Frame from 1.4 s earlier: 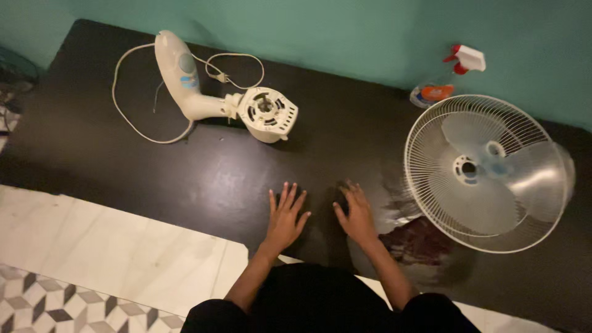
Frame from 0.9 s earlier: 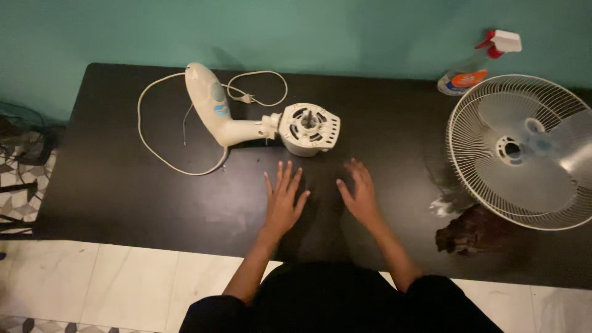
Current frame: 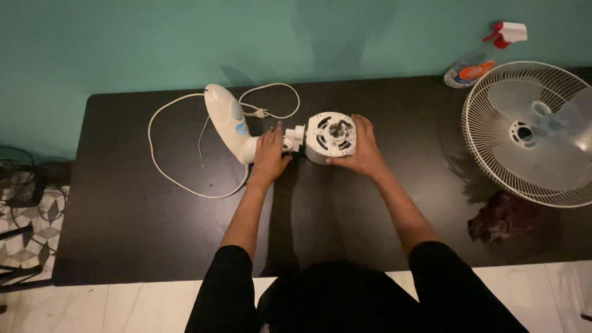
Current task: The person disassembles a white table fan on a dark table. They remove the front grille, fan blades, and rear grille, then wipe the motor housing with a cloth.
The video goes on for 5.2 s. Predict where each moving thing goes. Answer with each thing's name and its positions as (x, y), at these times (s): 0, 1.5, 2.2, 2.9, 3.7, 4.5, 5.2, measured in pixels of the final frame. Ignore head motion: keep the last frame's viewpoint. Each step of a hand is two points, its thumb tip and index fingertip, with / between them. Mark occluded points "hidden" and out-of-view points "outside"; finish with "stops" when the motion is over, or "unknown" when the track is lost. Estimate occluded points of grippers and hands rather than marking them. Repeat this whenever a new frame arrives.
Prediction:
white fan motor and base: (283, 142) (282, 151) (283, 158) (296, 157) (296, 151) (294, 155) (294, 155)
dark maroon striped cloth: (504, 218) (504, 218) (504, 218) (504, 218) (434, 178) (383, 195) (348, 191)
left hand: (290, 159)/(279, 122) (298, 163)/(286, 143) (300, 173)/(288, 153) (313, 164)/(297, 150) (313, 166)/(294, 145) (346, 187)/(338, 163) (341, 185)/(332, 168)
right hand: (329, 161)/(354, 115) (337, 170)/(355, 119) (341, 175)/(355, 122) (350, 171)/(368, 122) (405, 184)/(424, 163) (403, 206)/(398, 185) (357, 197)/(362, 177)

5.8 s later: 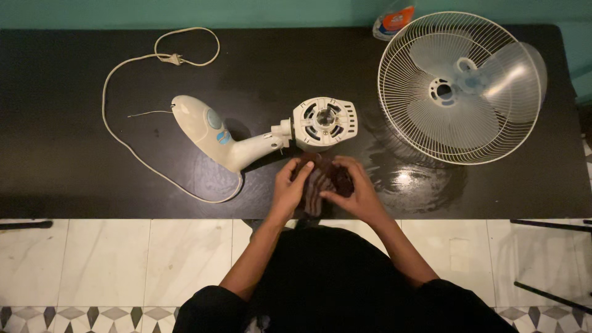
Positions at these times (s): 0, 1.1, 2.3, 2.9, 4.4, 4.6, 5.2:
dark maroon striped cloth: (321, 182) (315, 179) (329, 184) (351, 179) (355, 166) (360, 163) (372, 158)
left hand: (310, 166)/(311, 163) (290, 166)/(299, 159) (322, 198)/(301, 155) (286, 168)/(273, 141) (298, 141)/(281, 113) (301, 139)/(286, 112) (296, 136)/(277, 119)
right hand: (324, 196)/(337, 164) (313, 200)/(308, 185) (331, 194)/(336, 172) (356, 182)/(356, 169) (358, 165)/(360, 150) (368, 161)/(369, 148) (384, 155)/(381, 142)

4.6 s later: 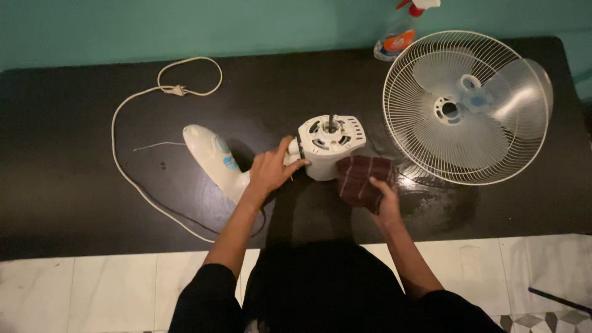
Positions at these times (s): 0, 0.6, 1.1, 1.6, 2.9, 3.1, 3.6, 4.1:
dark maroon striped cloth: (365, 180) (377, 175) (333, 151) (327, 150) (319, 155) (323, 153) (317, 148) (315, 136)
left hand: (306, 161)/(291, 136) (301, 159)/(281, 143) (304, 156)/(284, 143) (300, 156)/(280, 147) (300, 161)/(287, 131) stops
right hand: (373, 180)/(373, 167) (390, 173)/(385, 160) (326, 170)/(331, 144) (323, 170)/(325, 141) (324, 178)/(315, 152) (325, 169)/(321, 144) (317, 165)/(316, 140) (317, 152)/(316, 128)

